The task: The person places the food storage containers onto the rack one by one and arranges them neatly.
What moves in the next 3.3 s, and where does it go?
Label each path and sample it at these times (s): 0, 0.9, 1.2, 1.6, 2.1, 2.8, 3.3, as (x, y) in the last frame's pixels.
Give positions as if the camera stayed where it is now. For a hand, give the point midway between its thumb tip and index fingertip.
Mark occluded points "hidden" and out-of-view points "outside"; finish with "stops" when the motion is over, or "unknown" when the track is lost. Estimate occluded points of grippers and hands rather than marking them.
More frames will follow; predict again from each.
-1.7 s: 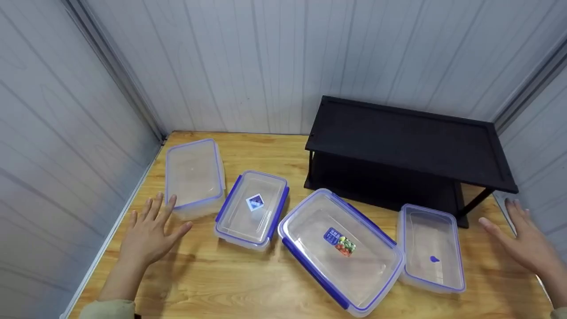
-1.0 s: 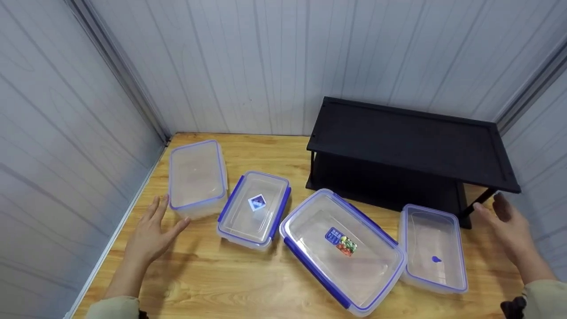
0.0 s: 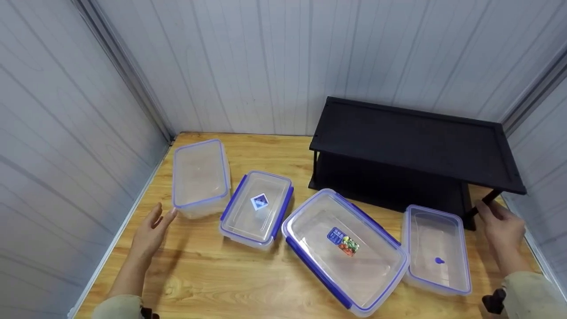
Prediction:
left hand: (164, 205) (166, 206) (167, 202) (165, 201) (171, 198) (181, 193) (185, 194)

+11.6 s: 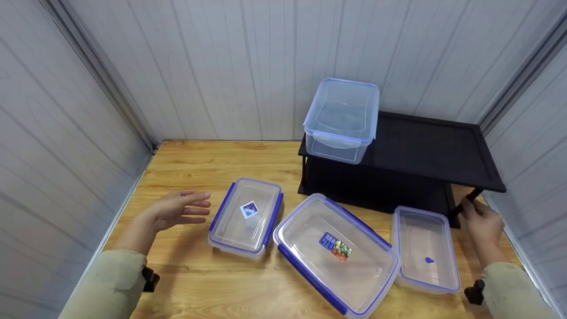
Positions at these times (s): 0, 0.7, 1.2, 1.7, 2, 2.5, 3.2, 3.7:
left hand: (205, 194) (207, 219) (207, 227) (210, 233) (212, 233) (214, 232) (218, 232) (220, 231)

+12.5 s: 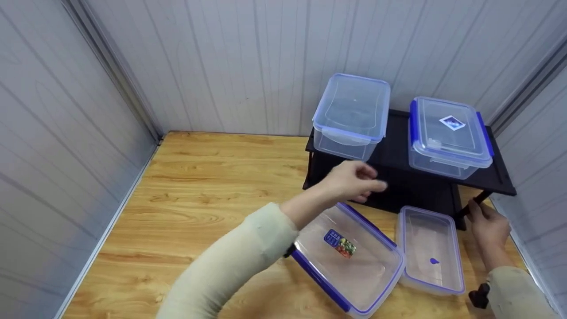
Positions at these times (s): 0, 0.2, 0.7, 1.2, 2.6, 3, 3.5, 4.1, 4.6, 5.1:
large clear container with blue clips and vegetable label: (341, 251) (341, 251) (341, 251) (341, 251) (313, 239) (305, 231) stops
left hand: (378, 181) (352, 193) (300, 208) (282, 224) (264, 206) (261, 193) (255, 185) (254, 226) (267, 259) (276, 266)

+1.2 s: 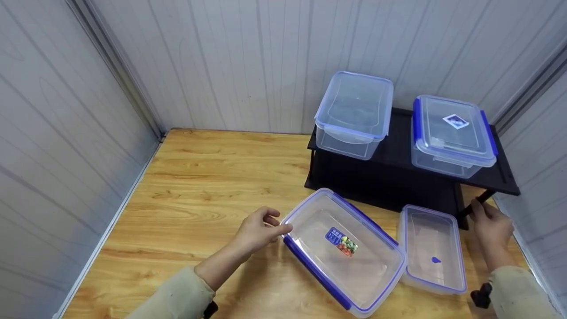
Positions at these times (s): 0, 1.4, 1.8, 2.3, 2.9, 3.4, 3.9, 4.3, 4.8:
large clear container with blue clips and vegetable label: (344, 251) (314, 236) (307, 229) stops
left hand: (283, 221) (266, 203) (263, 190) (256, 183) (256, 223) (268, 257) (277, 264) (280, 263) (282, 266)

